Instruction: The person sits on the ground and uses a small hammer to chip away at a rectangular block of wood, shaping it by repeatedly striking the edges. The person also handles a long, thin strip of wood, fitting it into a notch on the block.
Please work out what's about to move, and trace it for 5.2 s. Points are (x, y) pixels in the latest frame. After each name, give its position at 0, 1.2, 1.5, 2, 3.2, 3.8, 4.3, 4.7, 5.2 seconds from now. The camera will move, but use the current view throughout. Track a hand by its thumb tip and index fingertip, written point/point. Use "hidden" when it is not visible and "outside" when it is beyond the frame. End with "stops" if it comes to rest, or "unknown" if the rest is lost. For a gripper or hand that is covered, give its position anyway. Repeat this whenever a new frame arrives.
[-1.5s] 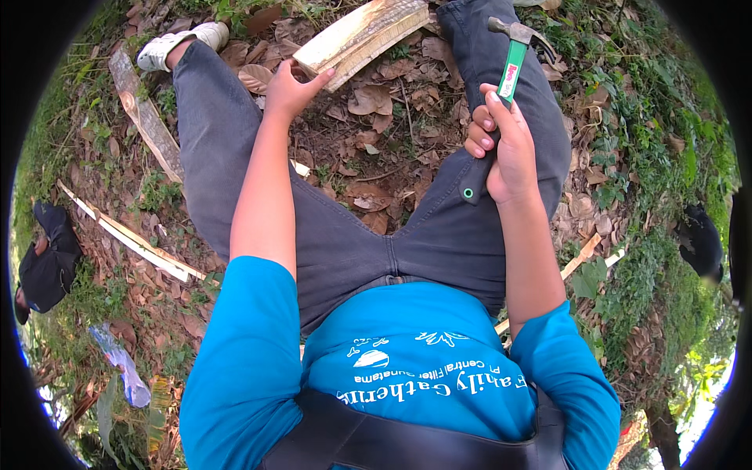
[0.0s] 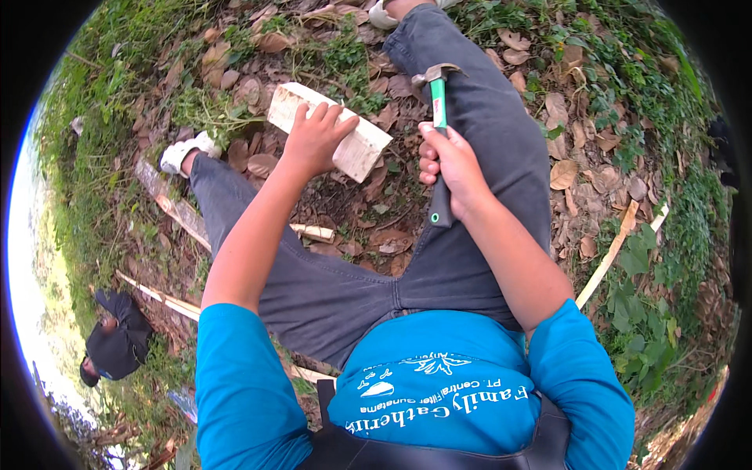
claw hammer with green and black handle: (439, 132) (453, 151) (449, 146) (448, 141) (450, 162) (448, 163) (444, 155) (447, 158) (443, 161)
hollow rectangular wooden block: (330, 130) (303, 188) (303, 188) (303, 188) (303, 188) (303, 188) (303, 188) (309, 181) (296, 180)
left hand: (330, 157)/(351, 121) (348, 209)/(330, 187) (383, 211)/(365, 204) (431, 203)/(419, 182) (377, 210)/(374, 204) (381, 214)/(375, 211) (350, 207)/(345, 200) (324, 195)/(312, 199) (296, 182)/(282, 183)
right hand: (422, 129)/(422, 132) (437, 117)/(440, 124) (430, 125)/(427, 128) (431, 121)/(435, 127) (424, 123)/(431, 131) (421, 127)/(432, 140) (421, 125)/(428, 131) (424, 124)/(429, 130) (419, 130)/(423, 139)

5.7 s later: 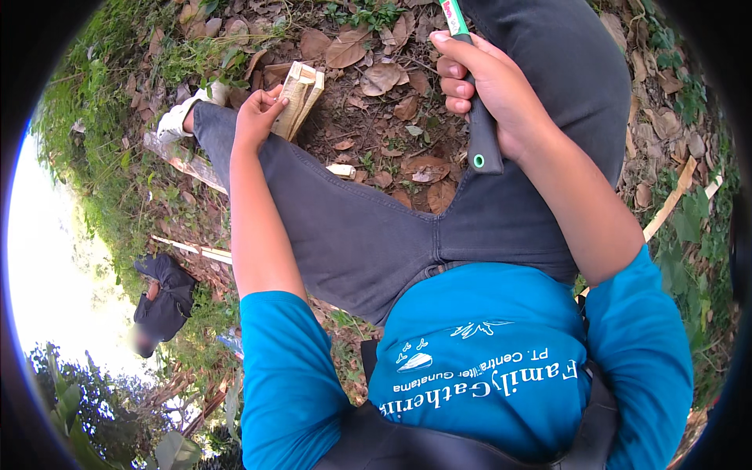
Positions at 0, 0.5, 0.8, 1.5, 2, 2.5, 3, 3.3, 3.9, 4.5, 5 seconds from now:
claw hammer with green and black handle: (469, 65) (457, 56) (453, 57) (450, 58) (446, 58) (446, 59) (399, 67) (272, 44) (298, 51) (279, 54) (265, 47)
hollow rectangular wooden block: (295, 100) (308, 95) (312, 92) (314, 89) (313, 88) (315, 88) (317, 90) (320, 84) (321, 86) stops
small metal nail: hidden (283, 71) (294, 66) (296, 64) (296, 64) (296, 64) (301, 61) (305, 59) (306, 58) (302, 61) (303, 64)
left hand: (288, 98)/(275, 104) (286, 74)/(282, 68) (295, 67)/(290, 65) (296, 65)/(295, 66) (296, 65)/(295, 66) (296, 65)/(295, 67) (301, 62)/(301, 65) stops
right hand: (435, 38)/(440, 47) (432, 44)/(445, 52) (430, 47)/(437, 55) (428, 48)/(429, 54) (424, 49)/(433, 57) (424, 49)/(434, 58) (388, 78)/(380, 52) (277, 63)/(262, 39) (290, 60)/(271, 40) (272, 63)/(257, 46) (261, 59)/(241, 43)

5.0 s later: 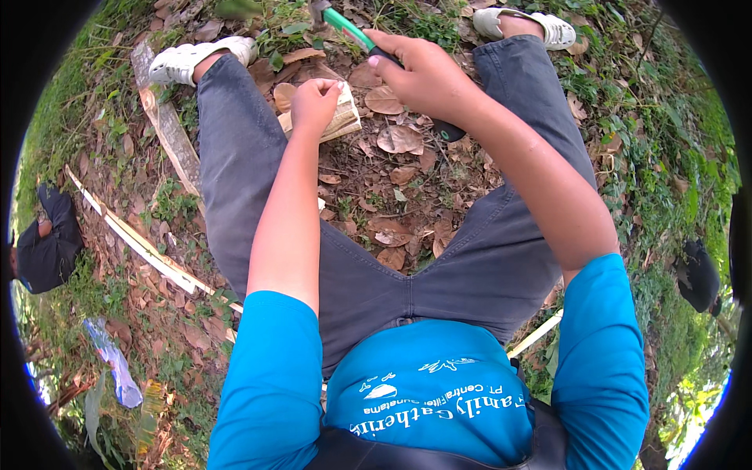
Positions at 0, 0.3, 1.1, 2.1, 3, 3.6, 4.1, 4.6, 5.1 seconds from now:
claw hammer with green and black handle: (380, 56) (392, 80) (401, 86) (420, 112) (414, 116) (422, 109) (433, 100) (432, 105) (465, 115)
hollow rectangular wooden block: (329, 115) (333, 115) (334, 121) (358, 93) stops
left hand: (342, 85)/(336, 88) (348, 87)/(340, 90) (353, 93)/(346, 93) (354, 120)/(333, 70) (337, 120)/(324, 70) (333, 125)/(319, 82) (333, 122)/(322, 79) stops
right hand: (371, 63)/(360, 34) (384, 85)/(370, 66) (397, 87)/(382, 60) (426, 134)/(424, 100) (419, 125)/(424, 94) (409, 124)/(417, 95) (421, 114)/(425, 79) (422, 122)/(422, 99) (438, 122)/(435, 111)

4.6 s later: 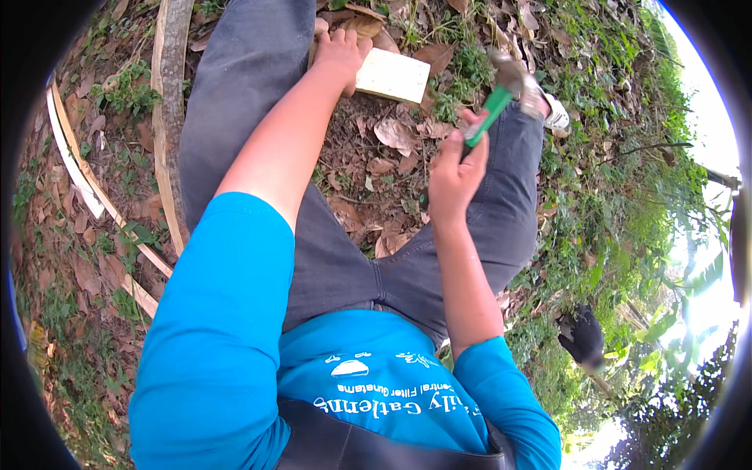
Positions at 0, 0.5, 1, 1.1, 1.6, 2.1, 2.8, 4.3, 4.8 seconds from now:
claw hammer with green and black handle: (476, 132) (499, 155) (517, 163) (506, 174) (500, 161) (463, 139) (474, 128) (437, 191) (438, 193)
hollow rectangular wooden block: (382, 74) (384, 75) (386, 78) (385, 77) (389, 80) (397, 79) (385, 80) (378, 212) (379, 210)
left hand: (347, 84)/(368, 43) (343, 86)/(366, 45) (343, 86)/(366, 44) (344, 85)/(369, 44) (349, 87)/(376, 47) (355, 89)/(383, 50) (342, 86)/(374, 44) (375, 238)/(369, 151) (381, 212)/(378, 158)
right hand: (461, 139)/(468, 122) (476, 148)/(478, 138) (474, 142)/(475, 135) (458, 142)/(459, 135) (483, 158)/(454, 151) (455, 148)/(442, 156) (464, 138)/(442, 152) (402, 204)/(409, 193) (406, 200)/(410, 192)

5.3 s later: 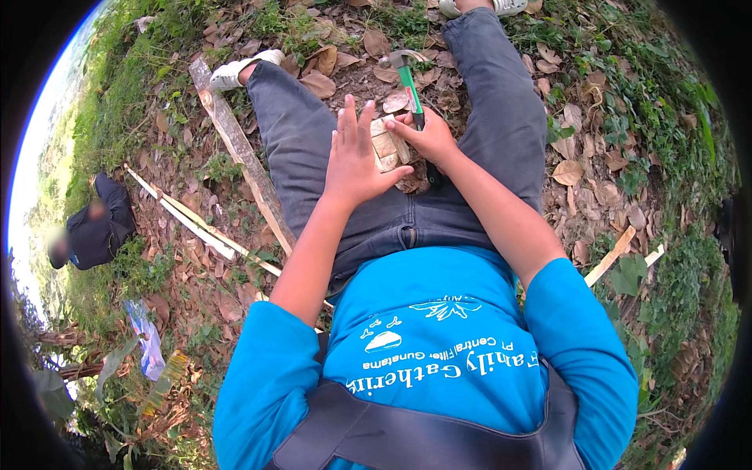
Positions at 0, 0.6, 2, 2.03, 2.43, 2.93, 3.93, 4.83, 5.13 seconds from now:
claw hammer with green and black handle: (416, 106) (464, 96) outside outside (486, 39) (475, 98) (463, 93) (566, 211) (537, 241)
hollow rectangular wooden block: (389, 145) (299, 132) (333, 117) (333, 117) (305, 180) (293, 188) (380, 112) (357, 117) (346, 115)
dry brown leaf: hidden hidden (356, 37) (369, 20) hidden hidden hidden hidden hidden
left hand: (396, 155)/(371, 104) (226, 179)/(246, 143) (268, 166)/(301, 136) (268, 167)/(300, 136) (277, 163)/(303, 135) (263, 136)/(294, 97) (313, 108)/(320, 100) (349, 130)/(333, 100) (333, 129)/(319, 103)
right hand: (388, 125)/(403, 124) (457, 75)/(449, 90) (375, 29)/(411, 16) (386, 18)/(422, 8) (443, 50)/(473, 49) (446, 157)/(459, 132) (419, 119)/(443, 116) (554, 207)/(556, 210) (584, 232)/(585, 233)

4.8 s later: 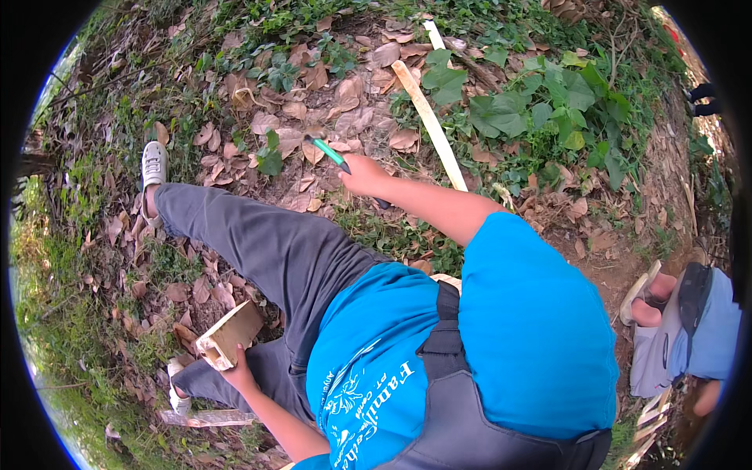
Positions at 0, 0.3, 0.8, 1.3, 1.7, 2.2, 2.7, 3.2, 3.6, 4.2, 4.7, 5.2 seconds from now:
claw hammer with green and black handle: (343, 164) (376, 195) (376, 195) (376, 195) (376, 195) (376, 195) (376, 195) hidden hidden hidden hidden hidden
hollow rectangular wooden block: (230, 335) (228, 340) (226, 349) (228, 356) (227, 347) (226, 340) (230, 336) (215, 330) (215, 336) (240, 336) stops
long thin wood strip: (444, 150) (444, 150) (444, 150) (444, 150) (444, 150) (444, 150) (412, 133) (161, 217) (212, 273) (207, 281) (198, 290) (179, 293)
short pale wood strip: (436, 40) (436, 40) (436, 40) (436, 40) (438, 48) (452, 81) (471, 96) stops
left hand: (238, 347)/(214, 347) (235, 357)/(215, 357) (237, 367)/(214, 370) (235, 375)/(217, 380) (231, 368)/(212, 366) (230, 359)/(210, 354) (235, 345)/(212, 346) (230, 327)/(203, 333) (229, 333)/(202, 335) (249, 337)/(221, 320) stops
right hand: (338, 177)/(344, 171) (379, 135)/(381, 132) (406, 71)/(404, 75) (436, 91)/(445, 83) (446, 74)/(455, 71) (456, 113)/(472, 108) (388, 120)/(397, 126) (228, 186)/(239, 154) (221, 198)/(250, 174) (189, 224)/(209, 180) (175, 240)/(184, 196) (152, 259)/(145, 208)

